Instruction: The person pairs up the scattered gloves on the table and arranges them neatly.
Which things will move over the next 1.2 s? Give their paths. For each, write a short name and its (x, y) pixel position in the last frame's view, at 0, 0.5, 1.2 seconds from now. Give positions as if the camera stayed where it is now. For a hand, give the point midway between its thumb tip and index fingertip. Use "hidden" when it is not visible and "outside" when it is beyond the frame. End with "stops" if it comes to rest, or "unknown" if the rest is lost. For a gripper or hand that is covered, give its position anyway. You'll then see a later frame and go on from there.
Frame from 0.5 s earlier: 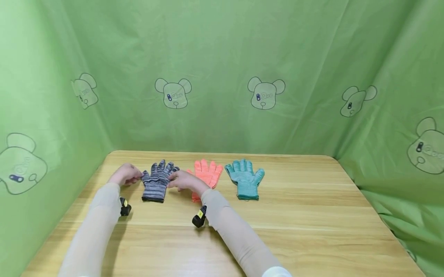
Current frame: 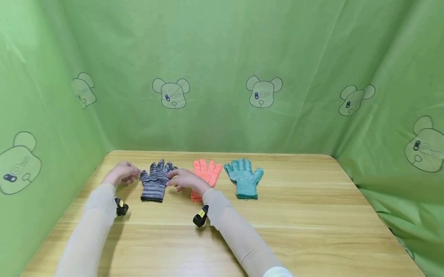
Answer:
right hand: (178, 179) (184, 175) (198, 169)

